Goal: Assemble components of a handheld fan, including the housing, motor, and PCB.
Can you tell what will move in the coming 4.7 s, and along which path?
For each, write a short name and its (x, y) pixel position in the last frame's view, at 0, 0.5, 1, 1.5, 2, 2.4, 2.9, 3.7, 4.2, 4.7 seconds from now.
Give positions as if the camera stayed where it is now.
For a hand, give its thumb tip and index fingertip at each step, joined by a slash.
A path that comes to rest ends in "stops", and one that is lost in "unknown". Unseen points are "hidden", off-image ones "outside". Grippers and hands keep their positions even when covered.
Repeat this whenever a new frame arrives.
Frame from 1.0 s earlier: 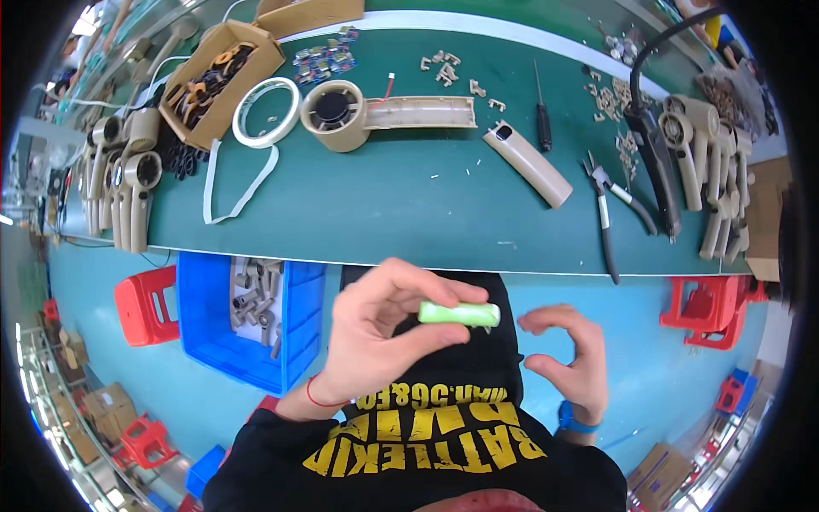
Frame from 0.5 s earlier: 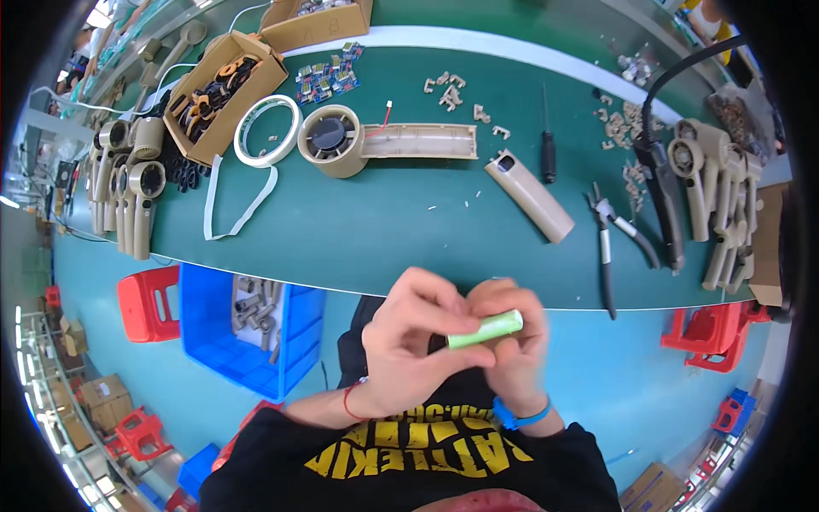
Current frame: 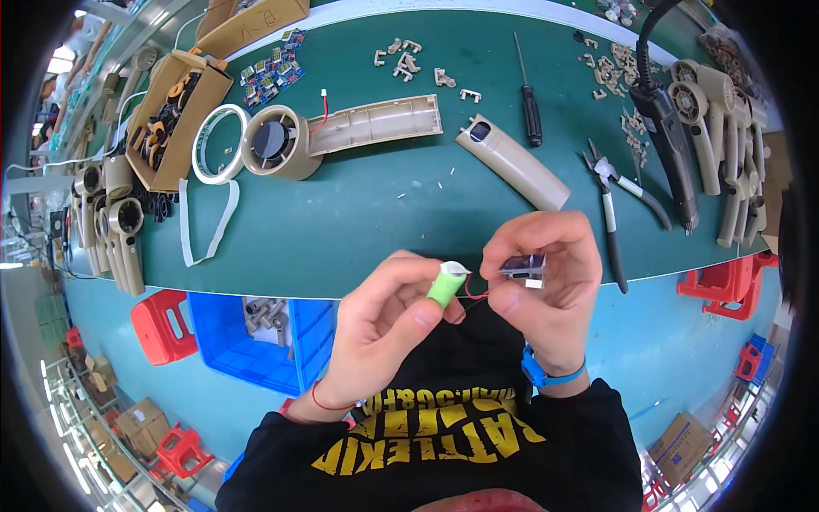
green cylindrical battery: (445, 285) (491, 314) (517, 249) (512, 261) (507, 274) (503, 283) (492, 287) hidden hidden hidden
small blue circuit board: (523, 268) (529, 277) (479, 225) (492, 203) (523, 235) (450, 247) (446, 256) (442, 255) (439, 254) (439, 264)
beige fan housing with motor: (330, 133) (330, 133) (336, 131) (255, 212) (411, 290) (438, 285) (387, 275) (391, 285) stops
left hand: (436, 309)/(445, 262) (473, 339)/(482, 300) (326, 115)/(315, 97) (243, 208)/(245, 195) (397, 271)/(394, 260) (407, 276)/(405, 268) (404, 275)/(404, 267) (403, 277)/(405, 266) (403, 272)/(402, 264) (413, 282)/(402, 261)
right hand: (482, 304)/(518, 236) (500, 309)/(507, 236) (467, 246)/(473, 197) (469, 234)/(475, 166) (525, 258)/(515, 182) (456, 267)/(456, 236) (453, 272)/(446, 244) (456, 267)/(445, 244) (450, 266)/(441, 243) (444, 277)/(440, 252)

